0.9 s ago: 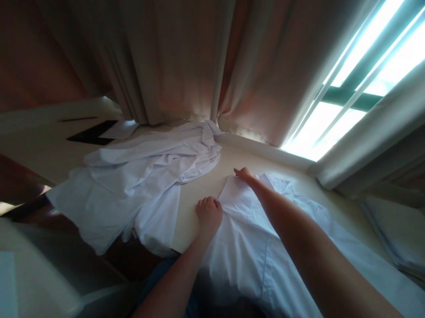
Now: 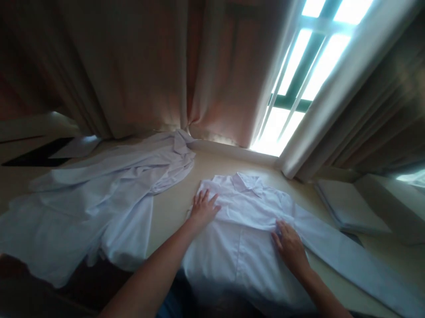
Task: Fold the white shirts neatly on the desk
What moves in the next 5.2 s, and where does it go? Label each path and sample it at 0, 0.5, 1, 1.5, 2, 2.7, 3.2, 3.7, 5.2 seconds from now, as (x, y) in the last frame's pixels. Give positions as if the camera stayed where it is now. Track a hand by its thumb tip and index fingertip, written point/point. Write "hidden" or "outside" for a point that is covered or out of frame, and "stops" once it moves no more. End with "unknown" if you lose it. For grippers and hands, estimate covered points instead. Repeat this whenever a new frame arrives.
white long-sleeved shirt: (240, 228) (247, 230) (252, 236) (253, 235) (246, 234) (244, 230) stops
left hand: (218, 205)/(217, 194) (217, 203)/(214, 198) (218, 202)/(213, 196) (205, 198)/(206, 195) (201, 209)/(201, 198) (202, 205)/(204, 199) (204, 205)/(204, 202) (203, 205)/(204, 199) (206, 207)/(206, 199)
right hand: (275, 234)/(275, 224) (286, 219)/(287, 213) (307, 254)/(304, 253) (302, 256)/(298, 250) (289, 196)/(287, 186) (291, 204)/(294, 205) (289, 211)/(292, 213) (290, 206)/(292, 199) (272, 212)/(281, 203)

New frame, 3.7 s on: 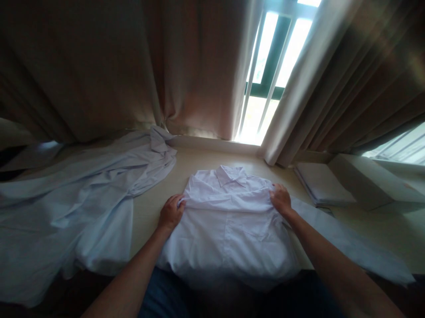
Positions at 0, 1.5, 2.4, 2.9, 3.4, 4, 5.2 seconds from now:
right hand: (269, 191)/(270, 185) (253, 199)/(262, 189) (267, 192)/(268, 185) (287, 213)/(280, 211) (278, 217)/(283, 208) (277, 197)/(277, 191) (270, 199)/(273, 190)

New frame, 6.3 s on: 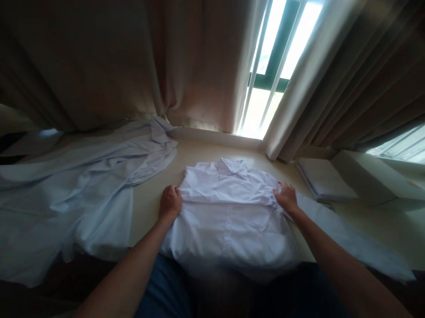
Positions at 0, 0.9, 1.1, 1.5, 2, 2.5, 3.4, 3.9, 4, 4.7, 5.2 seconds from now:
white long-sleeved shirt: (228, 210) (219, 209) (221, 210) (222, 212) (221, 215) (225, 221) (232, 218) (238, 220) (239, 219) (228, 212) (238, 217)
left hand: (177, 190)/(178, 189) (172, 192)/(175, 191) (171, 192)/(174, 190) (172, 195)/(178, 186) (181, 198)/(176, 187) (186, 214)/(183, 197) (193, 213)/(190, 197) (232, 211)/(230, 195) (254, 218)/(255, 202) unknown

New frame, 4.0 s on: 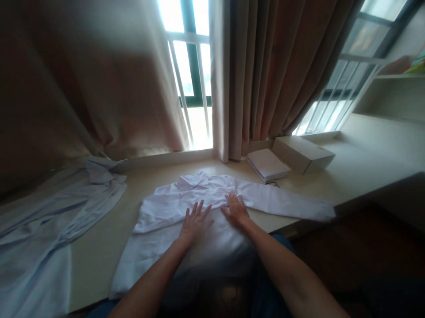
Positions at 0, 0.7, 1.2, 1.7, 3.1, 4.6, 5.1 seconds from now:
white long-sleeved shirt: (196, 228) (190, 226) (191, 226) (184, 228) (193, 229) (193, 226) (192, 226)
right hand: (224, 206)/(226, 195) (329, 207)/(330, 210) (304, 175)/(307, 173) (172, 188)/(177, 185) (202, 219)/(204, 213) (251, 185)/(258, 184) (244, 186)/(248, 182)

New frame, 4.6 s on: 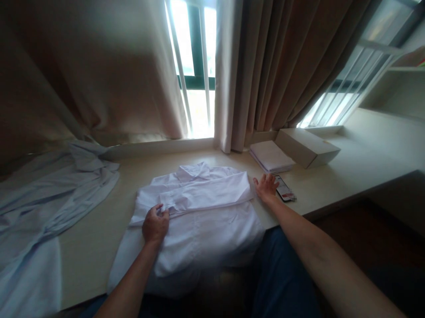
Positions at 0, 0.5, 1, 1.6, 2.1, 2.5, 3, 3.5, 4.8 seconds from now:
left hand: (167, 209)/(162, 205) (167, 209)/(162, 205) (170, 211)/(159, 204) (160, 213)/(162, 207) (163, 214)/(167, 216) (166, 215)/(166, 221) (168, 214)/(169, 215) (164, 214)/(163, 214) (158, 215)/(162, 211)
right hand: (256, 178)/(262, 176) (248, 178)/(253, 174) (191, 211)/(190, 204) (173, 210)/(172, 211) (177, 210)/(172, 209) (177, 210)/(172, 210) (175, 211)/(173, 213) (176, 208)/(174, 208) (173, 215)/(171, 218)

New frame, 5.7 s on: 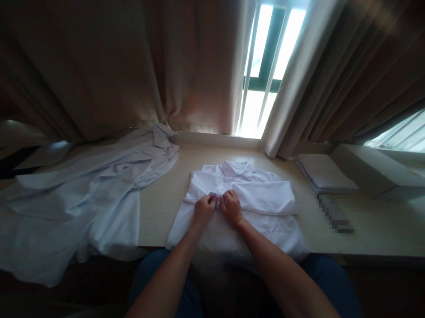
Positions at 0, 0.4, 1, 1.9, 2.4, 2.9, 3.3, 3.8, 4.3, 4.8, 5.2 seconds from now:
white long-sleeved shirt: (238, 216) (238, 217) (237, 216) (239, 216) (235, 215) (237, 211) (240, 210) (246, 210) (234, 198) stops
left hand: (216, 198)/(217, 199) (209, 194)/(210, 197) (207, 195)/(206, 192) (205, 181)/(201, 175) (199, 184)/(188, 183) (198, 184)/(196, 183) (198, 185)/(194, 180) (283, 176)/(278, 175) (284, 174)/(279, 174) (290, 171)/(284, 170) (287, 172)/(284, 172)
right hand: (223, 198)/(222, 202) (220, 199)/(219, 204) (222, 201)/(220, 192) (277, 195)/(278, 188) (287, 209)/(293, 197) (295, 204)/(293, 202) (295, 204)/(294, 204) (297, 202)/(296, 203) (298, 201)/(297, 204) (298, 200)/(297, 195) (296, 199)/(294, 199)

